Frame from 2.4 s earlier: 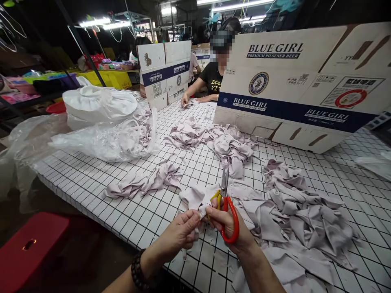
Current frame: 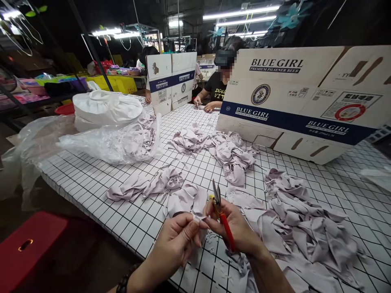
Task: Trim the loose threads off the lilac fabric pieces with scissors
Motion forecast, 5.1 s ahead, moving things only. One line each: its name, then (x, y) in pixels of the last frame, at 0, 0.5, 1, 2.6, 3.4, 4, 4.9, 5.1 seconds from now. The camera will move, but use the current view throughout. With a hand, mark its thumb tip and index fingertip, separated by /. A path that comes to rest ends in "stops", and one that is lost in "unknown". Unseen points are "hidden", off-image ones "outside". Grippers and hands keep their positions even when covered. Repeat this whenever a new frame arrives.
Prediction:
red and yellow scissors: (221, 216) (229, 230) (228, 241) (237, 228) (187, 179) (188, 181) (209, 210) (207, 213)
lilac fabric piece: (164, 180) (164, 180) (164, 180) (164, 180) (166, 177) (169, 179) (188, 191) (186, 192)
left hand: (200, 220)/(204, 232) (205, 215)/(209, 229) (203, 220)/(207, 236) (203, 214)/(207, 226) (170, 192)/(169, 190) (168, 175)/(168, 182) (191, 210)/(187, 219) (189, 212)/(190, 218)
right hand: (203, 222)/(208, 216) (210, 227)/(216, 227) (218, 244)/(235, 249) (213, 245)/(221, 231) (181, 180)/(183, 178) (175, 188)/(182, 188) (188, 211)/(193, 208) (187, 215)/(189, 211)

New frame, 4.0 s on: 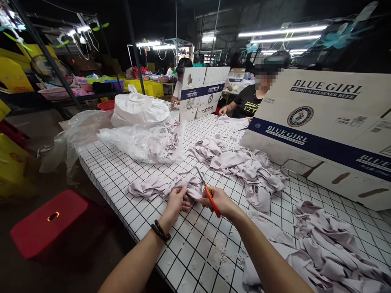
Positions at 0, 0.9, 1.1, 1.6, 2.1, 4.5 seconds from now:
red and yellow scissors: (208, 194) (236, 232) (232, 236) (233, 236) (243, 249) (257, 239)
lilac fabric piece: (188, 187) (216, 207) (214, 207) (215, 207) (219, 210) (212, 201)
left hand: (188, 183)/(186, 189) (216, 228)/(208, 235) (214, 229)/(211, 236) (214, 230)/(216, 243) (212, 225)/(216, 237) (219, 224)/(224, 236)
right hand: (194, 198)/(200, 200) (214, 228)/(216, 226) (213, 233)/(211, 227) (211, 235)/(214, 227) (223, 248)/(234, 250) (248, 248)/(263, 249)

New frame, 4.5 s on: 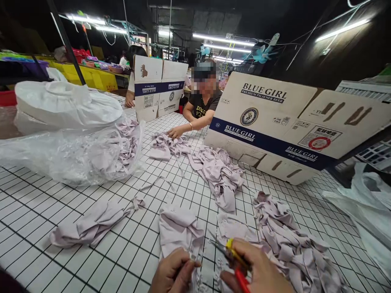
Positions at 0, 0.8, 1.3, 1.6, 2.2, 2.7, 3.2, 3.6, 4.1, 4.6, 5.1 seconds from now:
red and yellow scissors: (233, 258) outside outside outside outside (255, 272) (211, 252) (223, 250) (201, 170) outside outside
lilac fabric piece: (181, 233) (188, 255) (191, 261) (190, 260) (190, 263) (190, 268) (186, 268) (197, 278) (219, 267) (186, 259) (190, 258)
left hand: (192, 259)/(199, 268) outside outside outside outside outside outside (178, 256)/(190, 253) outside outside outside
right hand: (225, 273)/(239, 270) outside outside outside outside (232, 270)/(242, 276) (210, 264)/(211, 261) (223, 263)/(223, 259) (204, 180)/(200, 171) outside (223, 288)/(229, 284)

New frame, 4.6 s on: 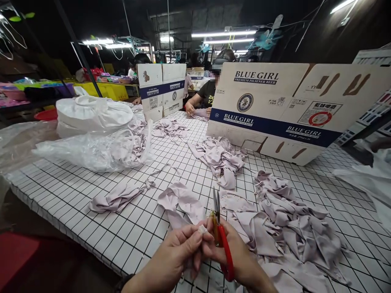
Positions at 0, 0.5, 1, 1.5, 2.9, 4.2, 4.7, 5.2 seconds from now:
red and yellow scissors: (220, 232) (232, 233) (226, 222) (232, 252) (228, 255) (231, 212) (246, 212) (258, 213)
lilac fabric piece: (183, 207) (184, 204) (183, 204) (184, 204) (182, 204) (190, 224) (187, 122) (187, 122)
left hand: (202, 231)/(207, 244) (211, 227)/(218, 238) (202, 227)/(210, 239) (207, 229)/(207, 248) (205, 231)/(208, 247) (198, 244)/(203, 240) unknown
right hand: (203, 246)/(210, 233) (211, 226)/(218, 227) (207, 223)/(212, 221) (222, 257)/(234, 260) (219, 252)/(243, 271) (207, 223)/(220, 226) unknown

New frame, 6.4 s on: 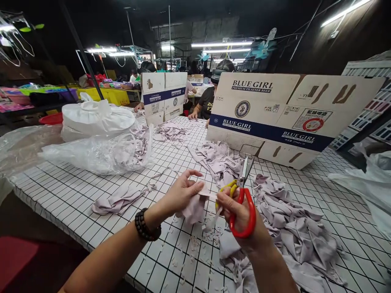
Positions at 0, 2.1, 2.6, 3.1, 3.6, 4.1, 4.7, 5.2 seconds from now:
red and yellow scissors: (239, 198) (199, 209) (223, 166) (205, 234) (207, 229) (221, 248) (214, 249) (214, 249)
lilac fabric piece: (195, 203) (173, 225) (177, 194) (177, 215) (175, 208) stops
right hand: (218, 193)/(221, 196) (196, 215)/(204, 215) (201, 169)/(206, 170) (193, 243)/(197, 235) (189, 230)/(199, 231) (211, 256)/(225, 255) (206, 256)/(220, 254) (205, 255)/(223, 259)

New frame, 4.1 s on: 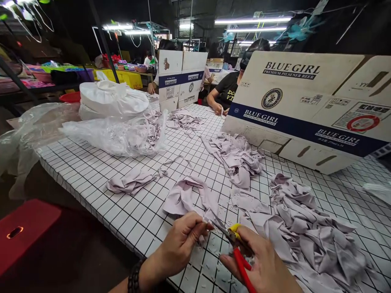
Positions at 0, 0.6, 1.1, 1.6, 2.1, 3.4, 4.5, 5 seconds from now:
red and yellow scissors: (236, 245) (228, 244) (227, 244) (227, 247) hidden (255, 166) (238, 180) (236, 218)
lilac fabric piece: (191, 200) (193, 199) (192, 199) (193, 200) (192, 202) (225, 212) (215, 209) (207, 210)
left hand: (206, 222)/(210, 237) (207, 228)/(208, 243) (205, 228)/(206, 243) (205, 229)/(205, 245) (201, 227)/(205, 242) (214, 232)/(215, 240) (211, 236)/(216, 247) (219, 217)/(221, 228)
right hand: (224, 251)/(239, 253) (218, 250)/(234, 251) (217, 249)/(236, 256) (216, 248)/(243, 260) unknown

